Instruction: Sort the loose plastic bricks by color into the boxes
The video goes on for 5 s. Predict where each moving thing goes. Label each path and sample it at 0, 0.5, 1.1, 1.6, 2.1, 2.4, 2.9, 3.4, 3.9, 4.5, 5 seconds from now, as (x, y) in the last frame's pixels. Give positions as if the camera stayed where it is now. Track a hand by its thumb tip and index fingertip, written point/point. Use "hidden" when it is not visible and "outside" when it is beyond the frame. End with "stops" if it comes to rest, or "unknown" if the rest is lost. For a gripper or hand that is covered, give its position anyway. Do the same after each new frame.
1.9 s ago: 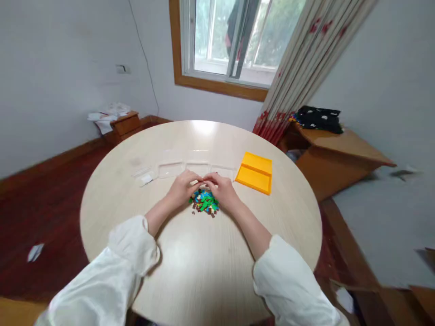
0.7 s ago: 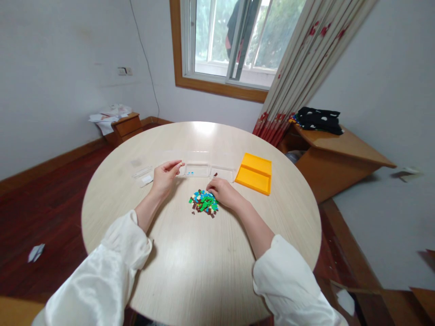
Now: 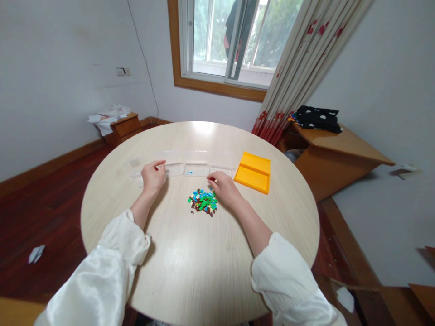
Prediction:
small cream brick: (208, 178) (208, 174) (205, 180) (203, 181) (182, 169) (169, 165) (168, 169) (168, 170) (168, 170) hidden hidden
small light blue brick: hidden hidden hidden hidden hidden hidden hidden (201, 179) (200, 180) (192, 173) (189, 174)
left hand: (165, 164)/(166, 162) (170, 165)/(173, 162) (201, 183)/(205, 182) (199, 182)/(202, 183) (180, 169)/(182, 170) (167, 167)/(171, 166) (166, 169)/(169, 167) (200, 180)/(200, 178) (202, 181)/(200, 180) (192, 174)/(192, 174) (183, 171)/(186, 171)
right hand: (209, 181)/(205, 182) (210, 179)/(204, 177) (207, 181)/(207, 182) (206, 182)/(206, 183) (203, 191)/(203, 191) (203, 193)/(201, 193) (204, 192)/(202, 194) (204, 180)/(201, 182) (202, 182)/(199, 184) stops

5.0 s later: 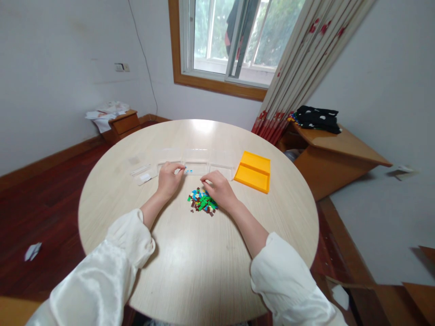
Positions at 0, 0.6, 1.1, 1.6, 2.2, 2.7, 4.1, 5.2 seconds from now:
small dark brown brick: hidden (198, 189) (203, 180) (214, 170) (222, 173) stops
right hand: (203, 182)/(199, 183) (203, 189)/(195, 191) (205, 181)/(201, 181) (214, 170)/(213, 171) (228, 165)/(226, 161) (204, 186)/(199, 186) (206, 187)/(196, 187) (204, 186)/(200, 184)

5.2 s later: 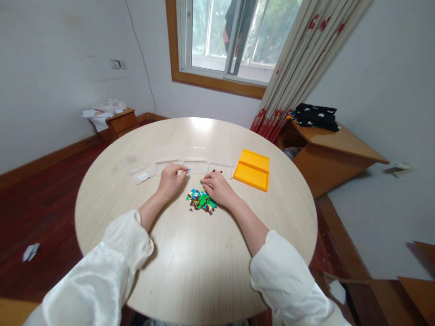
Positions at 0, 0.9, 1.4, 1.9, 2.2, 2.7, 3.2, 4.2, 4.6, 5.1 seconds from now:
left hand: (185, 171)/(188, 171) (185, 171)/(188, 171) (188, 173)/(191, 173) (193, 188)/(200, 193) (190, 185)/(198, 189) (192, 185)/(196, 187) (196, 178)/(196, 178) (203, 179)/(199, 176) stops
right hand: (203, 184)/(199, 183) (203, 184)/(202, 186) (205, 184)/(203, 186) (206, 182)/(205, 184) (207, 179)/(205, 181) (206, 180)/(202, 180) (203, 180)/(202, 181) (204, 177)/(201, 179) (201, 177)/(200, 175) (199, 178)/(203, 170)

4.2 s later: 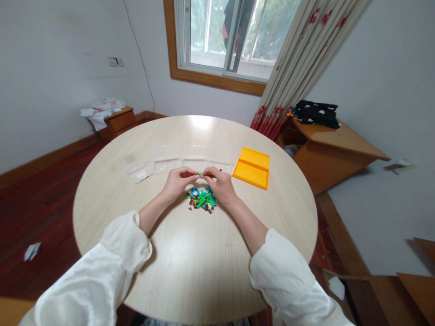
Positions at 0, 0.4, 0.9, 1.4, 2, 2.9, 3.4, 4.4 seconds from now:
right hand: (203, 175)/(200, 177) (200, 176)/(199, 174) (199, 177)/(203, 169) (198, 178)/(204, 168) (198, 178)/(195, 178) (199, 177)/(198, 178) (203, 174)/(201, 174) (200, 177)/(198, 179)

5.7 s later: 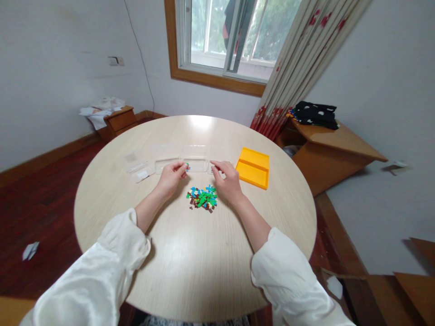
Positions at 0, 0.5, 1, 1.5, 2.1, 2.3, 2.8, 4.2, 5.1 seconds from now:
small green brick: (187, 165) (199, 174) (203, 173) (248, 163) (244, 170) stops
left hand: (192, 164)/(189, 168) (202, 177)/(200, 179) (201, 174)/(203, 178) (200, 173)/(201, 175) (198, 172)/(200, 173) (198, 172)/(200, 173) (197, 171)/(199, 172) (197, 174)/(194, 171) (197, 174)/(194, 172)
right hand: (213, 168)/(207, 163) (198, 178)/(195, 177) (203, 174)/(200, 175) (249, 162)/(247, 163) (245, 169)/(244, 170) (244, 169)/(244, 171) (245, 168)/(245, 170) (216, 193)/(212, 192) (216, 191)/(215, 191)

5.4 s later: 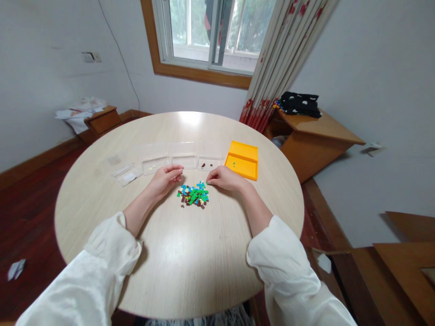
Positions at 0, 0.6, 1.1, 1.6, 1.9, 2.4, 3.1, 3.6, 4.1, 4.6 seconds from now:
small green brick: (207, 183) (207, 179) (208, 174) (240, 159) (238, 161) (236, 164) stops
small white brick: hidden hidden hidden hidden hidden (202, 182) (191, 172) (191, 173) (157, 161) (153, 163)
left hand: (186, 172)/(182, 169) (185, 172)/(182, 169) (184, 172)/(182, 169) (184, 172)/(183, 169) (185, 171)/(184, 169) (185, 171)/(183, 169) (193, 176)/(191, 178) (194, 176)/(191, 174) (156, 161)/(157, 162) (152, 163)/(153, 164)
right hand: (207, 182)/(206, 186) (209, 180)/(206, 183) (209, 177)/(207, 178) (242, 160)/(238, 160) (231, 158)/(227, 159) (203, 181)/(201, 184) (194, 173)/(189, 173) (192, 173)/(192, 174) (204, 179)/(198, 182) (205, 182)/(201, 184)

